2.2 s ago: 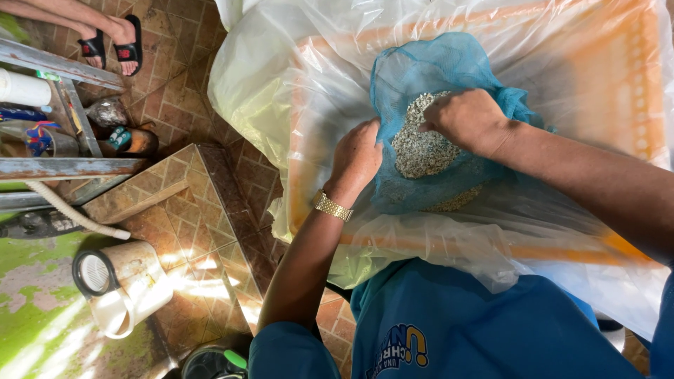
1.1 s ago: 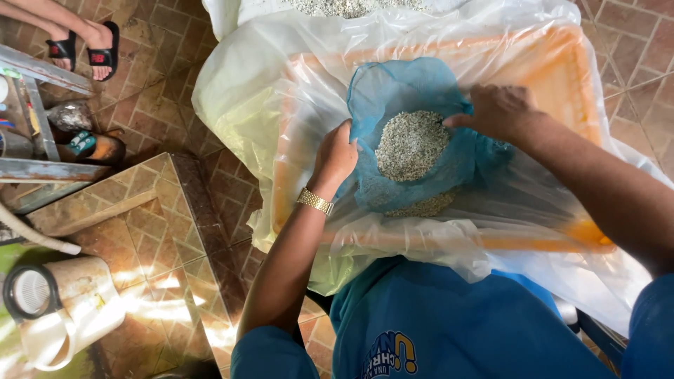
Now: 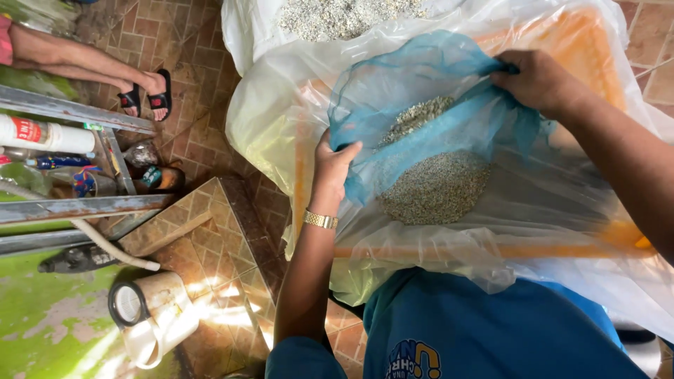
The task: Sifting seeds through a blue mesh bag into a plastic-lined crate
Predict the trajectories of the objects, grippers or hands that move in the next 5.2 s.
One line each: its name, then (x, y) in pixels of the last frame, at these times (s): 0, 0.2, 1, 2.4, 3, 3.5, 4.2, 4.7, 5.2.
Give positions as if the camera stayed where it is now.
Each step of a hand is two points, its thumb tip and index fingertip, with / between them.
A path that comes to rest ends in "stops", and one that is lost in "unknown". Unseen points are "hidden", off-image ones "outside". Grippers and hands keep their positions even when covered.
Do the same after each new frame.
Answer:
blue mesh bag with seeds: (421, 114) (421, 109) (422, 131) (430, 139) (423, 135) (425, 135) (426, 132) (432, 127) (435, 123)
left hand: (357, 144)/(351, 125) (340, 140)/(338, 126) (350, 133)/(370, 113) (366, 137)/(375, 124) (365, 139)/(371, 128) (367, 142)/(372, 132) (367, 146)/(369, 139) (369, 148)/(373, 143) (367, 150)/(367, 146)
right hand: (495, 78)/(492, 80) (503, 63)/(499, 64) (476, 107)/(481, 99) (469, 118)/(455, 119) (472, 114)/(452, 114) (478, 108)/(458, 109) (479, 104)/(455, 104) (485, 97)/(462, 95) (489, 91)/(461, 87)

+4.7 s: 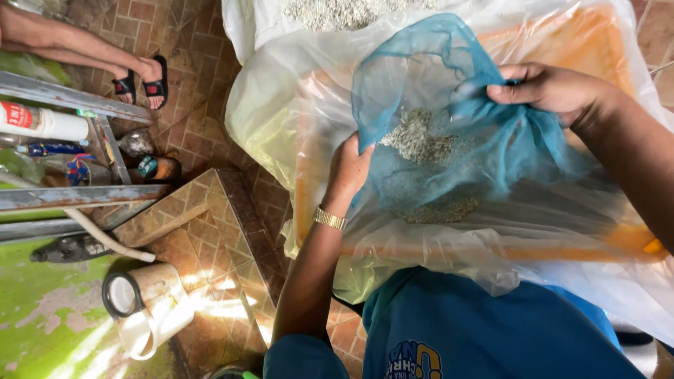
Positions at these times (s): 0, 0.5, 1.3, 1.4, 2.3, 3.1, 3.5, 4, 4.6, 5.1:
blue mesh bag with seeds: (437, 121) (440, 117) (418, 127) (418, 125) (426, 125) (432, 121) (432, 125) (417, 110) (421, 127) (422, 120)
left hand: (371, 141)/(375, 137) (369, 144)/(369, 139) (353, 122)/(365, 120) (356, 121)/(369, 112) (352, 127)/(352, 141) (361, 130)/(369, 117) (358, 134)/(364, 131) (337, 122)/(343, 124) (357, 123)/(366, 127) (353, 125)/(360, 123)
right hand: (492, 92)/(468, 89) (498, 86)/(468, 80) (473, 116)/(479, 110) (478, 114)/(484, 109) (483, 112)/(472, 104) (485, 97)/(455, 92) (483, 97)/(457, 90) (488, 84)/(480, 81) (479, 101)/(477, 98) (476, 101)/(473, 101)

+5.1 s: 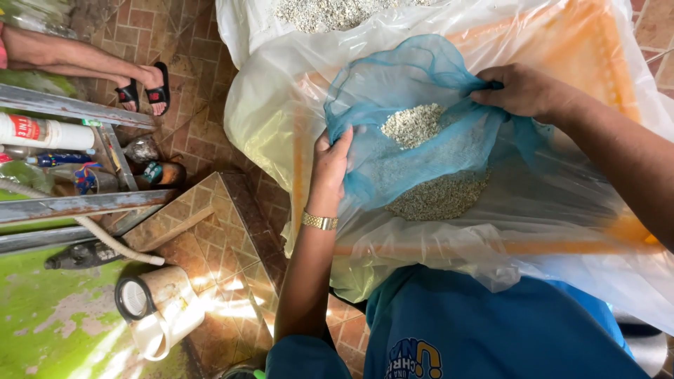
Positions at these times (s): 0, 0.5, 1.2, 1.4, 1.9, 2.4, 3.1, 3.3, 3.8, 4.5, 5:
blue mesh bag with seeds: (419, 118) (427, 105) (425, 113) (425, 111) (427, 115) (420, 108) (411, 117) (421, 119) (421, 119) (424, 118) (428, 122)
left hand: (349, 125)/(357, 124) (352, 128)/(360, 130) (347, 127)/(354, 124) (349, 128)/(352, 131) (351, 127)/(357, 124) (338, 124)/(343, 123) (330, 127)/(332, 130) (347, 126)/(347, 122) (347, 127)/(347, 117) (351, 134)/(352, 130) (351, 130)/(350, 130)
right hand: (474, 96)/(471, 95) (489, 72)/(472, 58) (489, 73)/(465, 65) (488, 72)/(459, 62) (489, 81)/(460, 70) (488, 63)/(487, 63) (482, 86)/(476, 85) (475, 87)/(465, 87) (477, 92)/(467, 90) (478, 90)/(473, 93) (474, 97)/(467, 96)

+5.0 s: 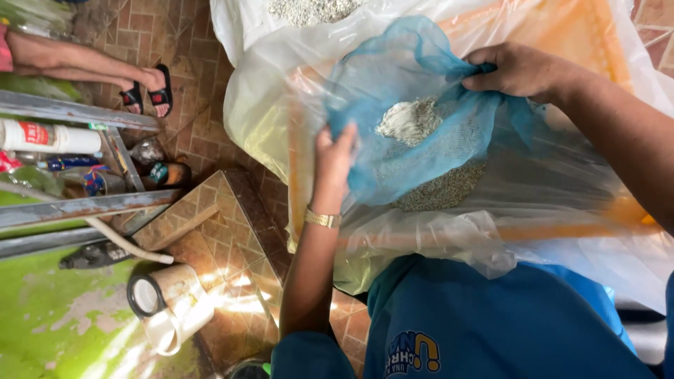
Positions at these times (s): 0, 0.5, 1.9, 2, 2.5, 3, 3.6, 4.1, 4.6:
left hand: (343, 124)/(343, 124) (339, 125)/(338, 121) (345, 122)/(349, 137) (345, 122)/(348, 136) (342, 119)/(345, 130) (343, 120)/(351, 110) (342, 121)/(349, 123) (344, 122)/(353, 112) (345, 121)/(354, 111)
right hand: (465, 87)/(458, 86) (464, 90)/(459, 88) (473, 78)/(449, 77) (472, 80)/(449, 79) (474, 74)/(450, 74) (473, 78)/(455, 79) (469, 87)/(453, 90) (472, 82)/(452, 79) (468, 72)/(455, 72)

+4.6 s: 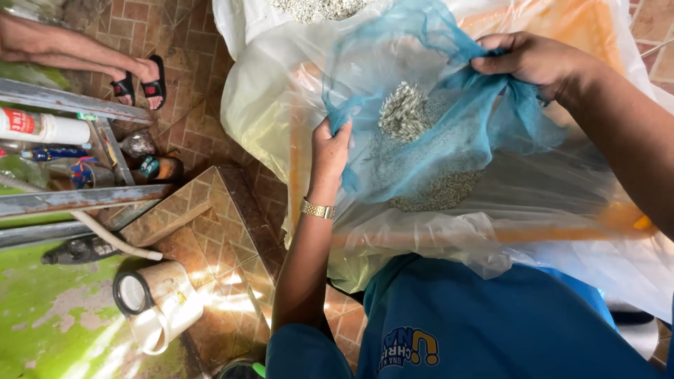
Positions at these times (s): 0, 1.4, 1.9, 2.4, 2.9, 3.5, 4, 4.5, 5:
blue mesh bag with seeds: (421, 105) (426, 132) stops
left hand: (350, 117)/(360, 108) (382, 140)/(377, 150) (383, 141)/(379, 152) (383, 138)/(378, 145) stops
right hand: (475, 73)/(461, 73) (446, 158)/(434, 160) (430, 183)/(426, 173) (438, 127)/(438, 124) (447, 134)/(461, 124) (435, 150)/(439, 148) (458, 116)/(460, 109) (410, 176)/(405, 159) (425, 135)/(428, 131)

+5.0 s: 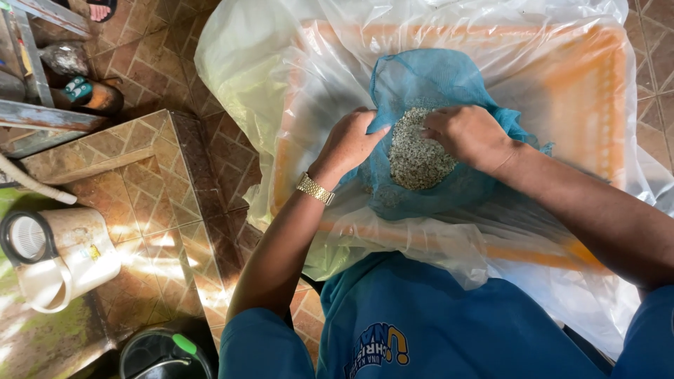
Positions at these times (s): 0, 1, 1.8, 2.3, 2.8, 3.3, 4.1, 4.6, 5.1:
right hand: (424, 134)/(428, 131) (415, 178)/(417, 180) (428, 126)/(433, 114) (396, 176)/(400, 170) (423, 125)/(422, 124) (433, 133)/(447, 129) (405, 174)/(409, 166) (425, 117)/(428, 117) (423, 146)/(436, 132)

